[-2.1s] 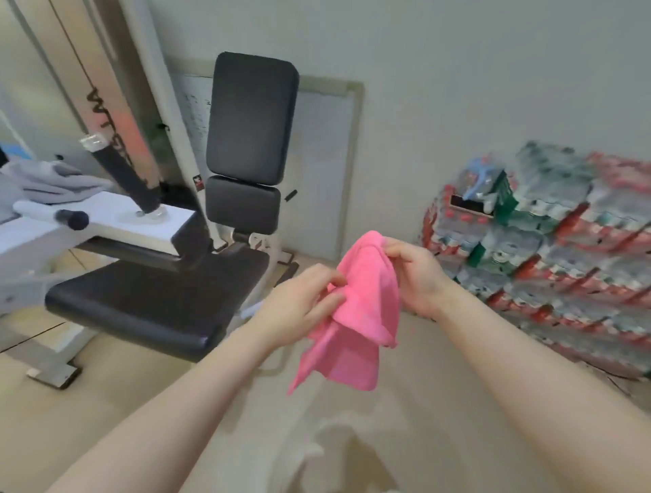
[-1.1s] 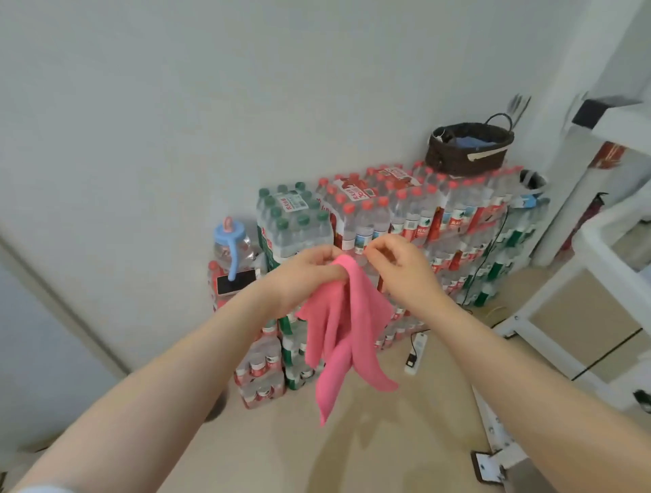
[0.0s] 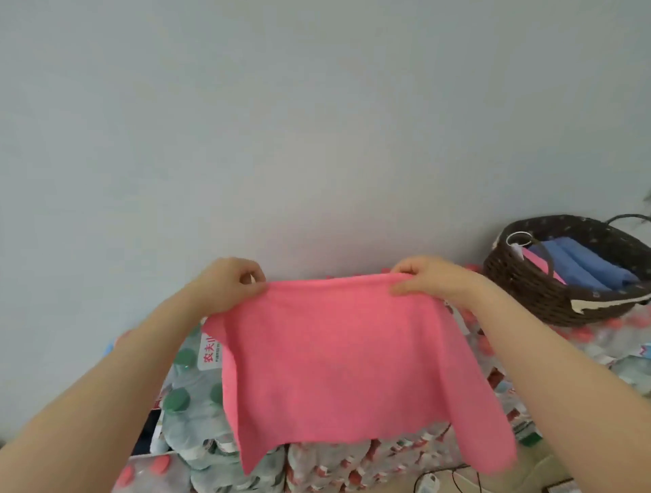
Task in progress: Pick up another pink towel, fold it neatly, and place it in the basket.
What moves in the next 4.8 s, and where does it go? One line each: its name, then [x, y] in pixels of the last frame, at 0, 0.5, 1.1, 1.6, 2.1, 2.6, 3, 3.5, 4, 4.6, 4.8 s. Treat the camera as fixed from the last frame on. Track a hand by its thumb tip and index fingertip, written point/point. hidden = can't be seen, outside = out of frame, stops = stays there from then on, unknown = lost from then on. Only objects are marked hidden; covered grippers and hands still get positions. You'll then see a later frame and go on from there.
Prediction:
pink towel: [346, 361] [356, 356] [359, 353] [356, 355] [364, 350] [350, 347] [307, 359] [287, 355] [290, 360] [288, 357] [291, 352]
left hand: [267, 284]/[266, 290] [355, 316]/[347, 309] [359, 323]/[358, 294] [356, 320]/[359, 295] [355, 319]/[356, 289] [341, 298]/[340, 291] [248, 295]/[233, 290] [279, 291]/[280, 294] [272, 288]/[281, 286] [274, 289]/[280, 294] [264, 267]/[272, 263]
right hand: [389, 292]/[386, 288] [390, 289]/[390, 297] [378, 290]/[383, 296] [421, 314]/[428, 313] [445, 308]/[451, 303] [405, 263]/[401, 257] [317, 293]/[307, 278] [274, 300]/[276, 293] [278, 296]/[284, 298] [272, 287]/[286, 297] [281, 274]/[293, 286]

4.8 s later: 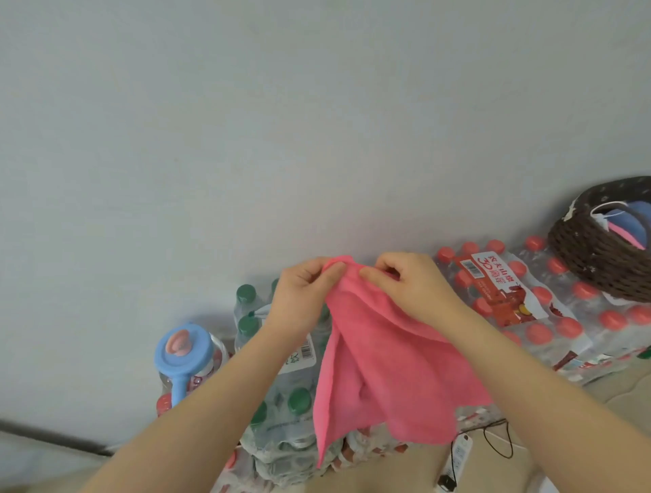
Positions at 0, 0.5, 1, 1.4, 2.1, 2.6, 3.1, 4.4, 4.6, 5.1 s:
pink towel: [387, 361] [380, 304] [410, 225] [478, 245] [458, 167] [434, 318] [414, 371] [407, 332] [400, 323] [397, 314]
left hand: [340, 263]/[353, 260] [294, 171]/[316, 175] [278, 68]/[272, 128] [346, 134]/[374, 153] [327, 99]/[358, 113] [349, 349]/[352, 366] [366, 458]/[353, 456] [329, 272]/[329, 273] [312, 246]/[318, 246] [319, 281]/[328, 281]
right hand: [358, 270]/[374, 284] [468, 227]/[478, 238] [556, 157]/[573, 174] outside [591, 100]/[618, 67] [545, 321]/[522, 311] [538, 416]/[526, 430] [439, 265]/[447, 256] [437, 231]/[445, 226] [461, 249]/[457, 248]

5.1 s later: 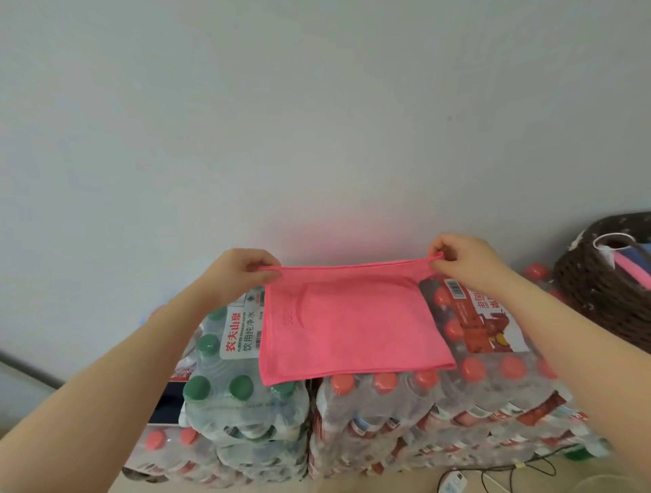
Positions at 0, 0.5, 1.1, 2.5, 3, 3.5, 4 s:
pink towel: [351, 320] [353, 336] [354, 336] [338, 325] [332, 326] [407, 316] [364, 319]
left hand: [278, 276]/[282, 276] [277, 372]/[276, 369] [288, 297]/[297, 288] [319, 349]/[281, 283] [382, 336]/[360, 286] [424, 348]/[405, 292] [338, 288]/[352, 287]
right hand: [434, 265]/[427, 262] [459, 354]/[448, 355] [417, 306]/[403, 303] [384, 302]/[404, 276] [402, 314]/[409, 315] [475, 298]/[460, 279] [349, 313]/[341, 286]

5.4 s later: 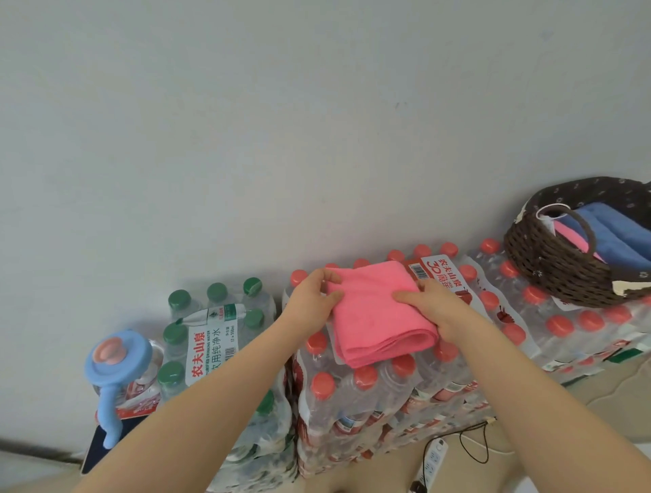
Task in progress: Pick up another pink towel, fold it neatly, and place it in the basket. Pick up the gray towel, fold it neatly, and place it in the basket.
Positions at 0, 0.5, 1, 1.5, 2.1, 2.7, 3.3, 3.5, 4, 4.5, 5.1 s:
pink towel: [378, 310] [377, 315] [345, 317] [344, 316] [365, 324] [568, 204] [632, 219] [629, 224] [620, 221] [631, 223] [631, 223]
left hand: [339, 290]/[342, 280] [376, 336]/[369, 289] [310, 269]/[322, 281] [317, 287]/[312, 281] [333, 323]/[365, 274] [529, 172]/[515, 158] [607, 190]/[608, 180] [616, 192]/[613, 195] [578, 217]/[593, 212] [505, 180]/[521, 179] outside
right hand: [390, 293]/[400, 287] [392, 300]/[397, 289] [329, 303]/[330, 294] [352, 305]/[371, 292] [387, 344]/[378, 313] [596, 211]/[603, 208] outside [645, 233]/[648, 211] [638, 232]/[610, 220] [546, 198]/[527, 202] outside

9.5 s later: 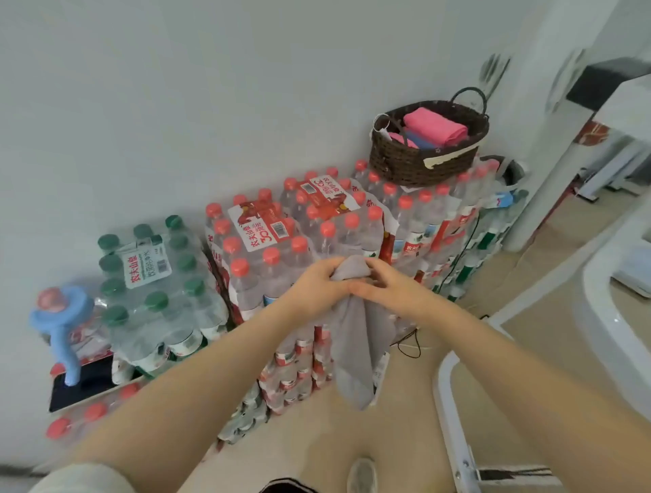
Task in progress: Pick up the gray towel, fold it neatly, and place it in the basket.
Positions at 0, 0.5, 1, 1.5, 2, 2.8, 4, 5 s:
gray towel: [356, 327] [323, 229] [298, 213] [302, 213] [305, 206] [251, 258] [262, 264] [266, 260]
left hand: [366, 281]/[372, 273] [323, 158]/[318, 168] [272, 134]/[283, 141] [276, 138]/[286, 137] [274, 137]/[285, 130] [193, 249]/[193, 252] [276, 201]/[269, 187] [124, 258]/[129, 246]
right hand: [344, 283]/[345, 260] [330, 168]/[333, 171] [281, 132]/[278, 128] [282, 144]/[276, 137] [311, 146]/[297, 136] [291, 147]/[281, 152] [321, 182]/[322, 181] [168, 237]/[143, 226]

